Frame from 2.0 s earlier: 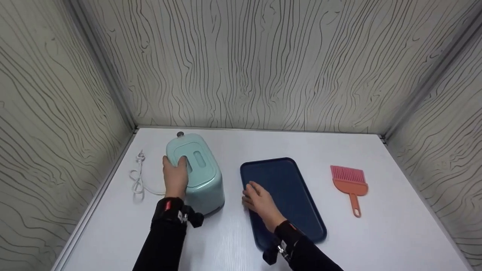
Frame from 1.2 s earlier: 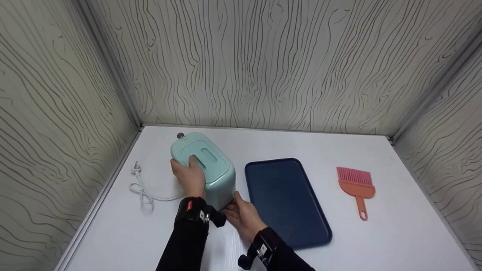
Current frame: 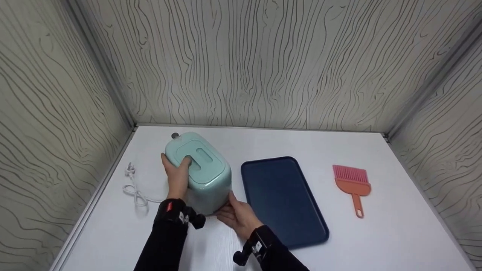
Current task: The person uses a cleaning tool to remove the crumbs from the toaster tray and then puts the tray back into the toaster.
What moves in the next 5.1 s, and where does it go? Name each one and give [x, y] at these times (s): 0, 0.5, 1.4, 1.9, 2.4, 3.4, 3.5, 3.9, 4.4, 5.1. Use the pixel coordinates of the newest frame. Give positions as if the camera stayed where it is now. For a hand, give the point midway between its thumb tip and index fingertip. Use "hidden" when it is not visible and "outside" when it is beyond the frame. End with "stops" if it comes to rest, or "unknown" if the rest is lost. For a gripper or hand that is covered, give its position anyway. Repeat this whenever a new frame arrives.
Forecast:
metal crumb tray: hidden hidden hidden [221, 208] [221, 209] [226, 210] [226, 210] [227, 212] [229, 213] [230, 215]
right hand: [232, 204] [233, 204] [233, 205] [232, 209] [232, 210] [238, 214] [238, 214] [240, 217] [242, 220] [246, 224]

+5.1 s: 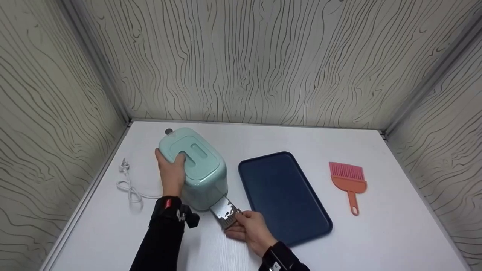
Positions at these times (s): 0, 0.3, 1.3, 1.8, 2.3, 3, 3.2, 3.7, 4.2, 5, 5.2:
metal crumb tray: [225, 212] [227, 214] [231, 217] [232, 220] [234, 223] [240, 227] [243, 225] [256, 215] [271, 198] [276, 190] [275, 189]
left hand: [174, 157] [174, 157] [174, 157] [174, 158] [174, 158] [174, 158] [174, 158] [170, 154] [207, 155] [283, 222] [284, 224]
right hand: [241, 221] [243, 223] [249, 230] [251, 235] [256, 240] [266, 248] [268, 247] [280, 238] [295, 223] [296, 216] [295, 215]

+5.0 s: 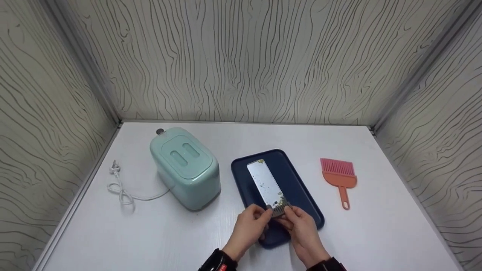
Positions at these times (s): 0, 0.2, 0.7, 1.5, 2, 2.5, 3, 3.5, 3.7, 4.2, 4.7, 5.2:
metal crumb tray: [268, 187] [268, 187] [265, 187] [266, 188] [267, 189] [266, 188] [261, 186] [258, 184] [257, 184] [253, 183] stops
dark blue plastic tray: [276, 196] [276, 196] [276, 196] [276, 196] [276, 196] [276, 196] [276, 196] [276, 197] [275, 198] [271, 202] stops
left hand: [276, 219] [277, 221] [276, 223] [266, 216] [260, 214] [257, 211] [252, 208] [250, 207] [249, 207] [244, 205] stops
right hand: [289, 212] [288, 211] [285, 213] [278, 218] [272, 224] [271, 223] [315, 209] [324, 217] [324, 222] [318, 236] [313, 243] [325, 222]

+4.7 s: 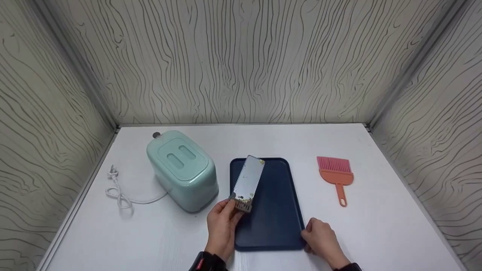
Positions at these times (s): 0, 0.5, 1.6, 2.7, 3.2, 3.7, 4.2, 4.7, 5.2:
metal crumb tray: [248, 183] [247, 184] [247, 186] [248, 187] [248, 188] [251, 189] [251, 190] [254, 191] [258, 198]
orange brush with pink bristles: [337, 176] [337, 176] [336, 175] [350, 190] [330, 182] [326, 176] [306, 158] [279, 154] [252, 173]
right hand: [312, 241] [323, 220] [351, 201] [341, 203] [335, 188] [331, 177] [318, 159] [298, 151] [270, 164]

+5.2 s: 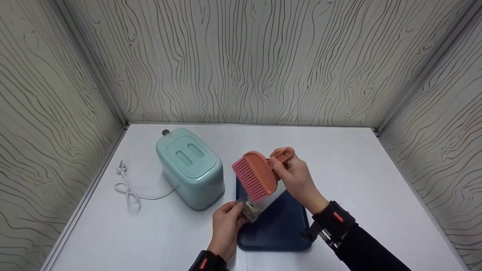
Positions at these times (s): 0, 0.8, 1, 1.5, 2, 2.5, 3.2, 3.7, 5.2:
metal crumb tray: [264, 199] [267, 205] [267, 205] [266, 204] [266, 205] [264, 205] [265, 206] stops
orange brush with pink bristles: [260, 173] [263, 179] [267, 177] [282, 172] [291, 169] [291, 169] [280, 168] [265, 180] [267, 186]
right hand: [278, 165] [279, 168] [284, 167] [297, 164] [305, 162] [305, 163] [300, 159] [285, 169] [284, 175]

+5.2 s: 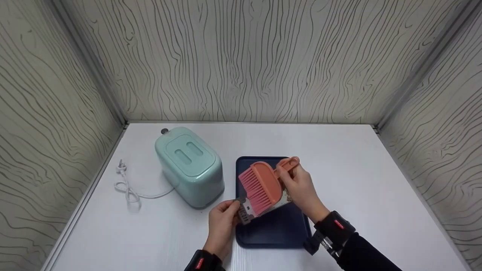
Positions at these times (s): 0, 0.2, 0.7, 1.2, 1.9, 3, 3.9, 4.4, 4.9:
metal crumb tray: [264, 206] [262, 206] [261, 205] [262, 203] [261, 202] [259, 205] [244, 214] [254, 206] [260, 202]
orange brush with pink bristles: [266, 184] [268, 183] [279, 181] [288, 179] [291, 179] [277, 182] [266, 196] [278, 190] [290, 186]
right hand: [283, 173] [286, 172] [296, 172] [305, 171] [307, 171] [296, 172] [283, 184] [295, 179] [306, 177]

